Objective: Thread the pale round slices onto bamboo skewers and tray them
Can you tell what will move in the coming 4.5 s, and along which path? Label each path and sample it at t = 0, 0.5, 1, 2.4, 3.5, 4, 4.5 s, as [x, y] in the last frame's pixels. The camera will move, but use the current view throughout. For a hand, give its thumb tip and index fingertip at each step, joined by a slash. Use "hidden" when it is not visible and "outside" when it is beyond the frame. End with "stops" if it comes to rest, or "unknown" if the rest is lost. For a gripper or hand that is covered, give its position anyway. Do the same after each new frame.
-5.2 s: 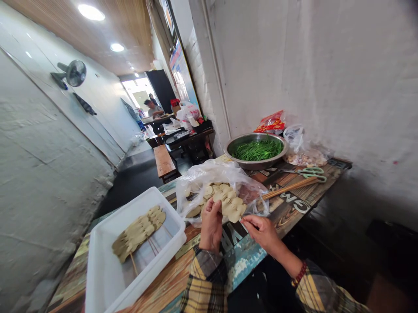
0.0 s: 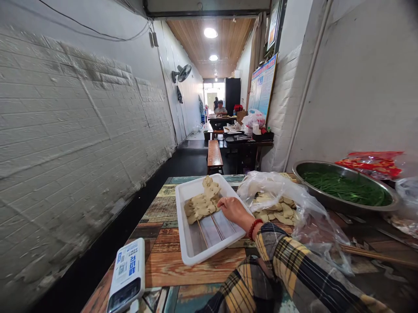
skewer loaded with pale slices: [212, 191] [216, 200] [223, 197] stops
bundle of bamboo skewers: [377, 256] [377, 256] [377, 256] outside outside stops
single bamboo skewer: hidden hidden hidden hidden hidden [371, 234] [295, 224]
right hand: [224, 207]/[218, 207] [221, 214]/[221, 206] [289, 226]/[285, 229] [371, 258]/[365, 262] [371, 244]/[360, 235] [359, 241]/[340, 233] [302, 228]/[289, 219]

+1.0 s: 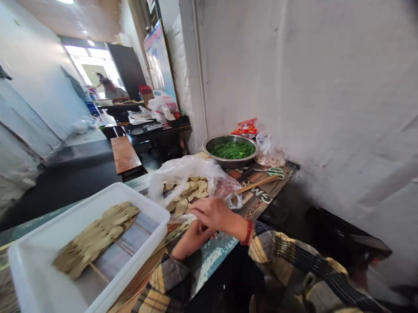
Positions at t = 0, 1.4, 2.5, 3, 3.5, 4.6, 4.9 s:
bundle of bamboo skewers: [257, 183] [274, 193] [272, 188] stops
single bamboo skewer: hidden hidden hidden [240, 185] [204, 203] [209, 200] [211, 200]
left hand: [219, 227]/[218, 230] [242, 196]/[243, 197] [182, 239]/[185, 245] [218, 241]/[221, 246] [196, 210]/[199, 208] [185, 209]/[186, 208] [189, 203]/[188, 206]
right hand: [192, 212]/[193, 215] [247, 197]/[246, 201] [249, 187]/[245, 184] [234, 194]/[227, 194] [209, 203]/[201, 201] [210, 202]/[204, 204] [211, 201]/[205, 203]

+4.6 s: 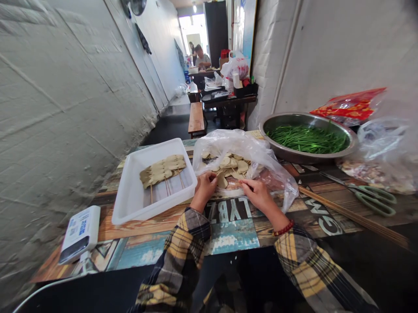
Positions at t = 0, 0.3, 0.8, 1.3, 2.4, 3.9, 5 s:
single bamboo skewer: [243, 182] [244, 184] [255, 226] [253, 228] [246, 231] stops
pale round slice: [221, 180] [221, 176] [231, 182] [229, 182] [228, 178] stops
left hand: [217, 179]/[218, 178] [221, 175]/[220, 177] [230, 183]/[230, 180] [228, 181]/[226, 180] [230, 181]/[226, 176] [228, 181]/[224, 179] [231, 184]/[228, 181]
right hand: [243, 185]/[237, 183] [243, 185]/[237, 183] [247, 207]/[242, 194] [245, 210]/[238, 202] [238, 209]/[233, 199] stops

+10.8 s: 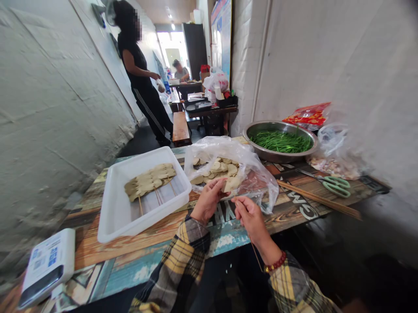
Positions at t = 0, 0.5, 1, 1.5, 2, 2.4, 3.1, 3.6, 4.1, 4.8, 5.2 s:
single bamboo skewer: [246, 226] [242, 223] [242, 224] [241, 224] [245, 222] [249, 219] [251, 215] [249, 223] [244, 221] stops
pale round slice: [231, 184] [226, 182] [225, 183] [230, 189] [233, 192] [242, 189] [243, 188] [239, 190] [234, 194] stops
pale round slice: hidden hidden hidden hidden hidden hidden [230, 167] [224, 175] [217, 179] [219, 177] [222, 177]
left hand: [225, 181]/[228, 181] [226, 183]/[224, 188] [225, 182]/[222, 189] [231, 186]/[229, 193] [220, 181]/[221, 180] [229, 172]/[231, 169] [232, 165]/[231, 168] [221, 174]/[217, 176] [220, 181]/[220, 179] stops
right hand: [235, 200]/[231, 202] [231, 203]/[227, 204] [231, 204]/[227, 209] [232, 201]/[229, 207] [236, 201]/[232, 207] [243, 199]/[237, 203] [245, 198]/[239, 205] [241, 200]/[236, 204] [236, 204]/[232, 206] stops

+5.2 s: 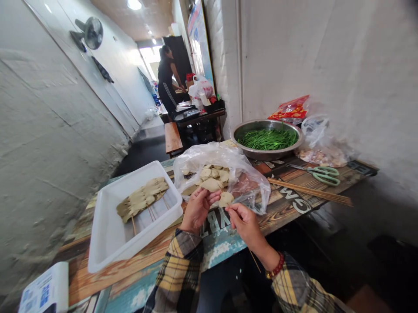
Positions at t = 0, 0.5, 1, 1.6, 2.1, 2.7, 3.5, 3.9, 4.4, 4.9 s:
pale round slice: [225, 199] [223, 203] [224, 201] [221, 204] [220, 205] [221, 205] [222, 204] [222, 204] [221, 205] [218, 205]
left hand: [210, 189]/[210, 188] [213, 190]/[216, 190] [211, 190]/[207, 196] [207, 190]/[206, 187] [208, 190]/[206, 186] [209, 191]/[208, 189] [212, 191]/[211, 191] [215, 194]/[211, 191] [211, 191]/[209, 191] [208, 191]/[206, 192]

